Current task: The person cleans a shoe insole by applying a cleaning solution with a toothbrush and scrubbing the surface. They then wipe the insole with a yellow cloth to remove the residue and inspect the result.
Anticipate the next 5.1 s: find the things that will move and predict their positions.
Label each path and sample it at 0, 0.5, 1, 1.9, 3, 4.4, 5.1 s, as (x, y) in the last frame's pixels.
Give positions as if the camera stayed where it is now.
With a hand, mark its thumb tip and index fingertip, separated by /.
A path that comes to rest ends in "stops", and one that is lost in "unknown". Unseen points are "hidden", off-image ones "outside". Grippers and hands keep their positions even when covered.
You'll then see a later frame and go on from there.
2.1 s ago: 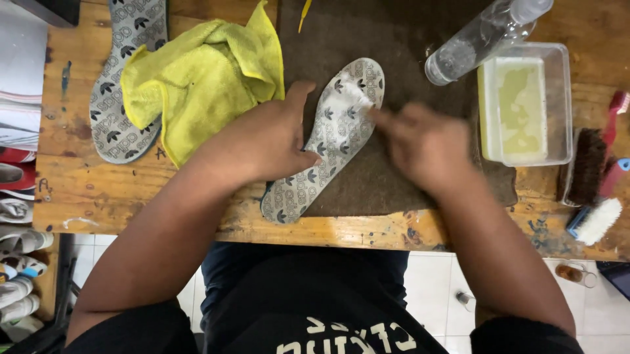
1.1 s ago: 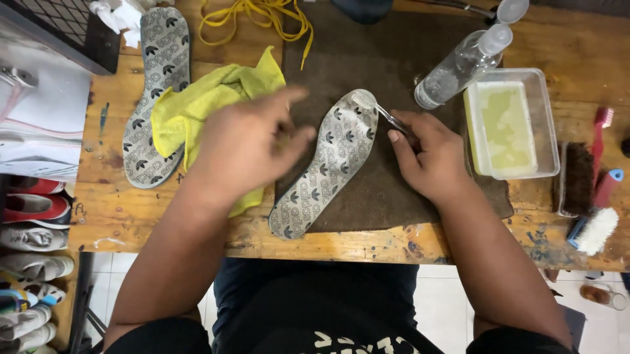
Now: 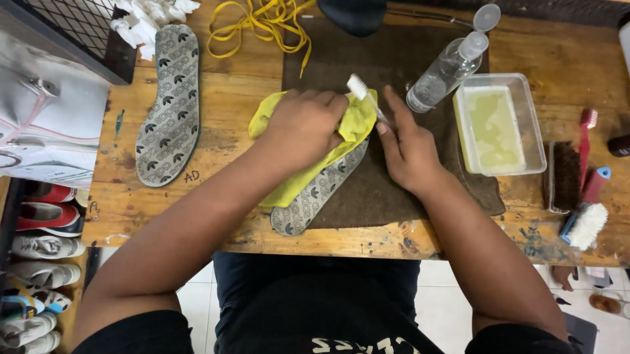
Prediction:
gray patterned insole: (330, 173) (324, 183) (316, 190) (328, 173) (329, 158) (332, 177) (325, 158)
clear toothbrush with white bristles: (376, 109) (371, 111) (366, 115) (368, 116) (367, 120) (378, 112) (391, 116)
yellow cloth: (313, 148) (310, 139) (308, 143) (285, 169) (294, 174) (215, 130) (215, 130)
left hand: (336, 137)/(341, 109) (351, 145)/(360, 126) (330, 160)/(357, 147) (309, 159)/(338, 138) (310, 195)/(325, 187) (327, 142)/(316, 124) (319, 120)/(316, 113)
right hand: (384, 126)/(389, 85) (382, 130)/(392, 85) (380, 133)/(385, 92) (383, 131)/(388, 94) (383, 136)/(388, 98) (387, 130)/(386, 98) (396, 131)/(399, 123)

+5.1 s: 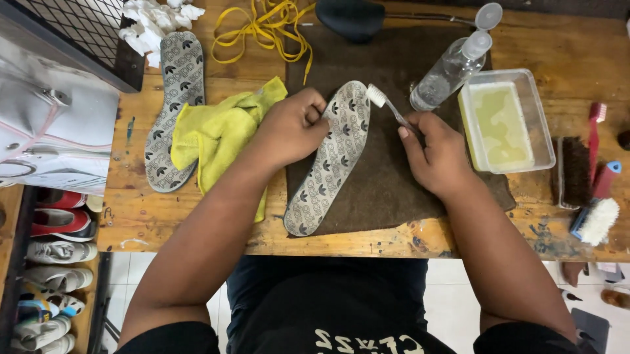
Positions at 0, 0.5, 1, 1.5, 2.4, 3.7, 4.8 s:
gray patterned insole: (333, 159) (325, 149) (328, 148) (334, 143) (340, 153) (333, 96) (330, 152)
clear toothbrush with white bristles: (398, 115) (404, 116) (401, 122) (444, 124) (521, 150) (530, 140) (385, 144)
left hand: (325, 122)/(323, 114) (312, 110)/(314, 103) (316, 107)/(319, 99) (328, 102)/(324, 102) (328, 140)/(336, 101) (307, 89)/(296, 54) (321, 142)/(318, 113)
right hand: (403, 130)/(405, 122) (416, 131)/(420, 123) (416, 133)/(415, 125) (470, 140)/(462, 132) (545, 163)/(533, 149) (552, 165)/(545, 148) (397, 148)/(396, 142)

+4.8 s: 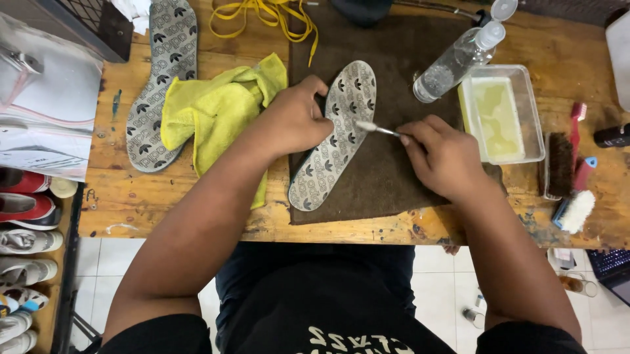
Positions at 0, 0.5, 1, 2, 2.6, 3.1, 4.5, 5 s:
clear toothbrush with white bristles: (391, 133) (378, 141) (380, 141) (387, 125) (378, 139) (384, 124) (378, 136) (390, 121)
left hand: (330, 127)/(326, 97) (333, 134)/(325, 100) (330, 133)/(325, 99) (333, 135)/(328, 100) (331, 134)/(329, 98) (331, 134)/(329, 99) (327, 145)/(329, 101) (327, 144)/(330, 98)
right hand: (404, 136)/(402, 131) (389, 137)/(407, 138) (389, 142)/(409, 143) (396, 130)/(415, 136) (387, 138)/(406, 143) (393, 129)/(414, 133) (389, 135)/(411, 142) (402, 125)/(421, 131)

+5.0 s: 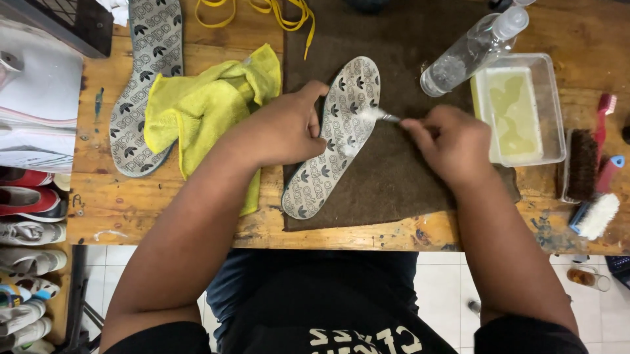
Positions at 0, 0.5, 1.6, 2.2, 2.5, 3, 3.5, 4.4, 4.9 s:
clear toothbrush with white bristles: (392, 118) (392, 120) (381, 132) (381, 121) (365, 143) (370, 147) (376, 140) (373, 153) (385, 136)
right hand: (405, 122)/(426, 129) (404, 126)/(426, 132) (390, 131)/(411, 139) (390, 126)/(412, 132) (373, 142)/(392, 143) (380, 147)/(407, 153) (389, 139)/(411, 145) (384, 155)/(402, 153) (397, 137)/(419, 143)

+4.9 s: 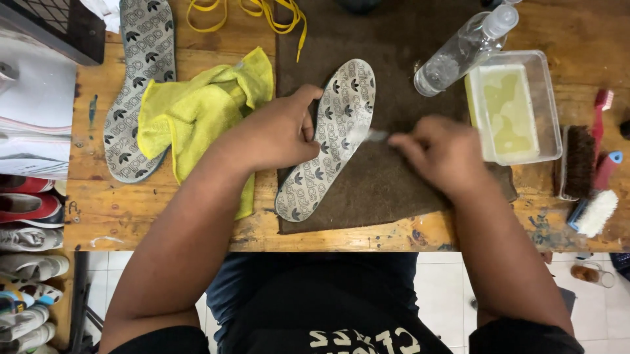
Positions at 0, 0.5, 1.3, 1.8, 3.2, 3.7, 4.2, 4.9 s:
clear toothbrush with white bristles: (381, 137) (390, 122) (368, 151) (365, 147) (363, 147) (372, 146) (386, 125) (374, 120)
right hand: (392, 137)/(415, 143) (402, 127)/(426, 128) (379, 154)/(401, 152) (375, 146)/(399, 149) (371, 147)/(393, 148) (383, 146)/(408, 150) (400, 129)/(421, 130) (407, 135)/(379, 117)

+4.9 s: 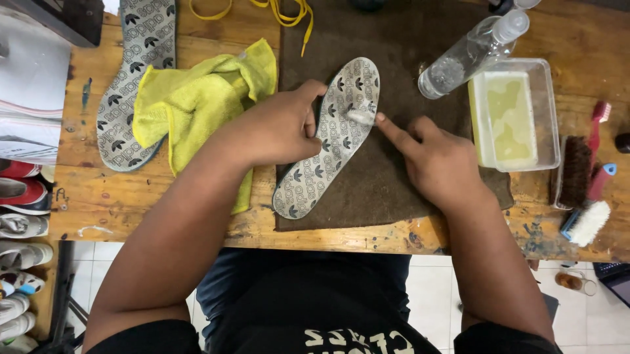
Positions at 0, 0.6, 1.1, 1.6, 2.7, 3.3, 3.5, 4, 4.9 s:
gray patterned insole: (331, 141) (330, 132) stops
clear toothbrush with white bristles: (377, 121) (385, 107) (367, 120) (362, 137) (374, 115) (368, 125) (352, 145) (353, 147) (379, 115)
left hand: (315, 147)/(326, 97) (313, 135)/(319, 87) (306, 131)/(320, 73) (306, 133)/(321, 72) (306, 122)/(332, 76) (309, 122)/(335, 82) stops
right hand: (409, 138)/(383, 119) (413, 132)/(386, 110) (400, 137)/(370, 123) (394, 148)/(364, 141) (400, 139)/(372, 122) (395, 148)/(368, 135) (385, 159)/(357, 149) (386, 160)/(356, 151) (404, 143)/(378, 121)

